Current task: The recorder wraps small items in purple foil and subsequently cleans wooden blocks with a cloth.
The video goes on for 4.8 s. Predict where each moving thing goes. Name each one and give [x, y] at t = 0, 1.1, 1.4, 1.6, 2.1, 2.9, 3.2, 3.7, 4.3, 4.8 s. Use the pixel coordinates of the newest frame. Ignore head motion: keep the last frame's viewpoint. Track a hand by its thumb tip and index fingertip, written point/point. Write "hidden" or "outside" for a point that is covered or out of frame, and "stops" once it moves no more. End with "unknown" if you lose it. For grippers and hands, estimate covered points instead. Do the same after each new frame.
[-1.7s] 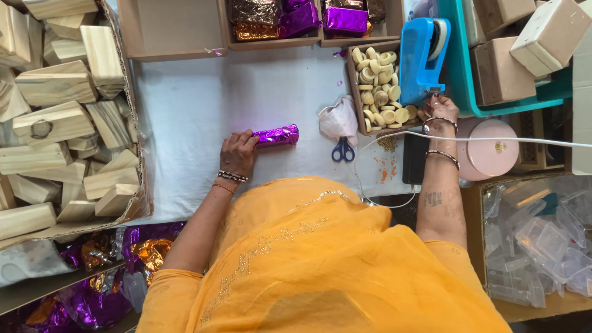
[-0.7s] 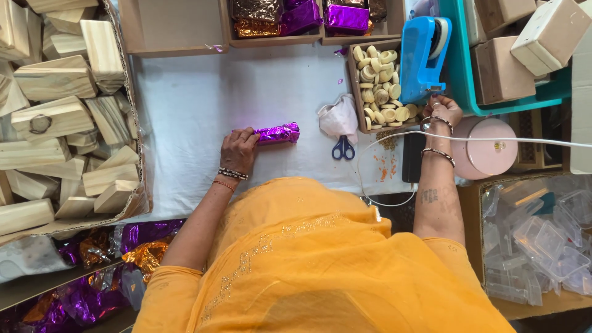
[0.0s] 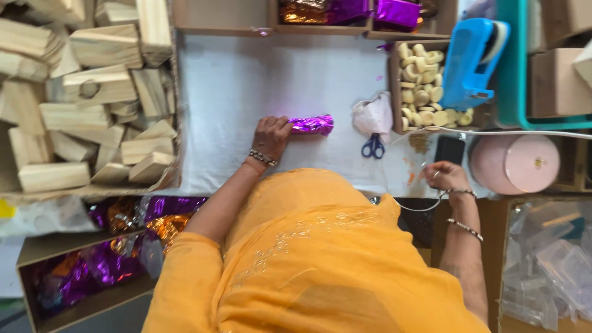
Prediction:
left hand: [288, 129]/[291, 126] [286, 130]/[289, 126] [286, 130]/[289, 127] [286, 129]/[289, 126] [288, 129]/[290, 126] [288, 131]/[291, 115] [299, 130]/[296, 113] [302, 134]/[294, 104] [304, 116]/[304, 109] [307, 114]/[304, 103]
right hand: [430, 170]/[431, 166] [304, 122]/[305, 122] [302, 122]/[309, 123] [302, 124]/[310, 124] [302, 126]/[315, 129] [327, 150]/[332, 153] [322, 136]/[325, 128] [314, 126]/[317, 110] [314, 127]/[319, 111] [322, 120]/[323, 108]

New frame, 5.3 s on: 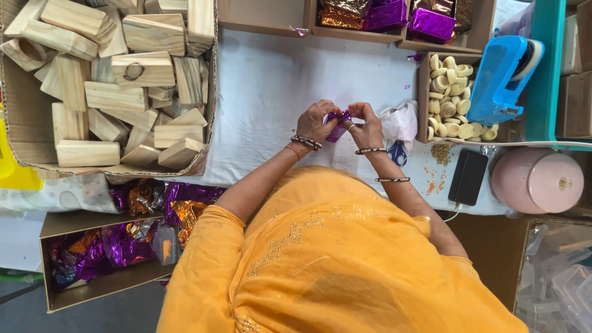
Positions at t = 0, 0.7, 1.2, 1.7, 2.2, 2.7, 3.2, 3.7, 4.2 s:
right hand: [345, 120]/[349, 112] [346, 125]/[347, 122] [348, 133]/[343, 122] [373, 169]/[373, 166] [502, 130]/[502, 130] [518, 98]/[517, 100] [523, 108]/[521, 111] [514, 117]/[515, 119] [510, 118]/[510, 121]

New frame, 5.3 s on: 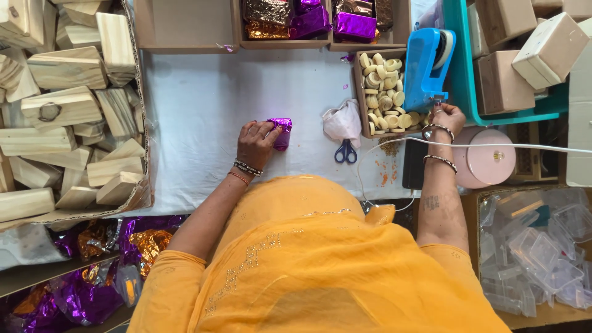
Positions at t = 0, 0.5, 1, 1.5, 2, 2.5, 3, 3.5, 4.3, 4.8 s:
wooden block wrapped in purple foil: [280, 132] [279, 134] [276, 132] [276, 133] [276, 131] [276, 131] [275, 134] [268, 124] [277, 128] [276, 132]
left hand: [273, 133]/[279, 128] [273, 135]/[278, 130] [271, 134]/[277, 127] [271, 136]/[274, 130] [272, 134]/[272, 133] [272, 136]/[276, 127] [274, 139]/[272, 125] [267, 124]/[245, 98] [274, 149]/[268, 130] [272, 139]/[271, 135]
right hand: [437, 101]/[439, 105] [430, 122]/[433, 123] [406, 145]/[409, 146] [286, 125]/[287, 126] [282, 130]/[288, 128] [283, 134]/[289, 130] [288, 142]/[301, 137] [293, 150]/[300, 145] [279, 135]/[283, 119] [279, 143]/[282, 124]

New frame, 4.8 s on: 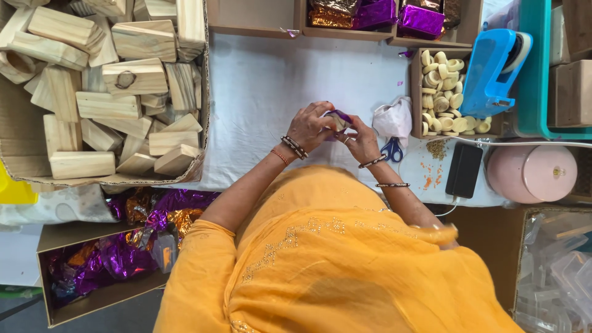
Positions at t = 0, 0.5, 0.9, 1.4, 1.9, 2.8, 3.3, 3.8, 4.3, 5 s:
right hand: [337, 136]/[341, 117] [342, 135]/[347, 118] [345, 128]/[343, 122] [344, 130]/[343, 122] [353, 128]/[351, 123] [343, 130]/[344, 126] [344, 132]/[345, 127] [344, 133]/[345, 124] [344, 135]/[342, 129] [342, 140]/[341, 127]

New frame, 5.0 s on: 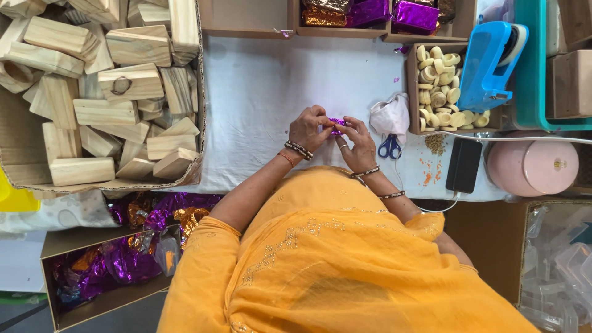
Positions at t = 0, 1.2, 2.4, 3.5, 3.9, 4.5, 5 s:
right hand: [338, 138]/[336, 125] [505, 103]/[513, 101] [498, 100]/[497, 101] [492, 102]/[490, 107] [490, 103]/[490, 106] [491, 103]/[491, 107] [496, 127]/[500, 126]

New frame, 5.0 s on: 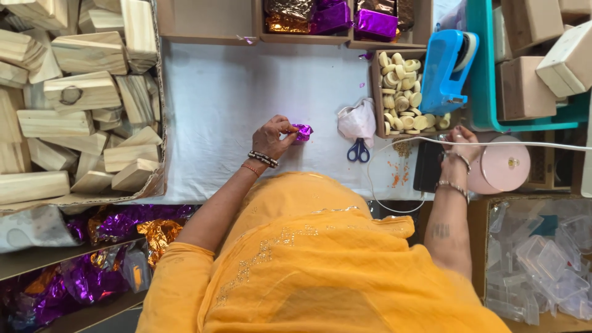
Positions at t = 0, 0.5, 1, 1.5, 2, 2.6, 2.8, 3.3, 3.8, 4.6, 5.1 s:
wooden block wrapped in purple foil: [301, 133] [299, 134] [298, 133] [298, 138] [300, 137] [297, 135] [295, 133] [284, 120] [283, 117] [282, 120] [288, 120]
left hand: [295, 133]/[295, 132] [293, 134]/[292, 135] [294, 136]/[292, 136] [295, 140]/[296, 134] [292, 136]/[296, 135] [292, 142]/[292, 123] [295, 148]/[290, 121] [277, 120]/[274, 117] [269, 119]/[269, 115] [271, 123]/[266, 100] [273, 124]/[268, 115]
right hand: [455, 127]/[459, 126] [367, 159]/[363, 158] [304, 133]/[304, 133] [303, 135]/[305, 136] [301, 137]/[310, 141] [304, 133]/[311, 138] [309, 133]/[309, 138] [319, 131]/[317, 135] [301, 130]/[303, 121] [314, 118]/[311, 112] [310, 122]/[312, 114]

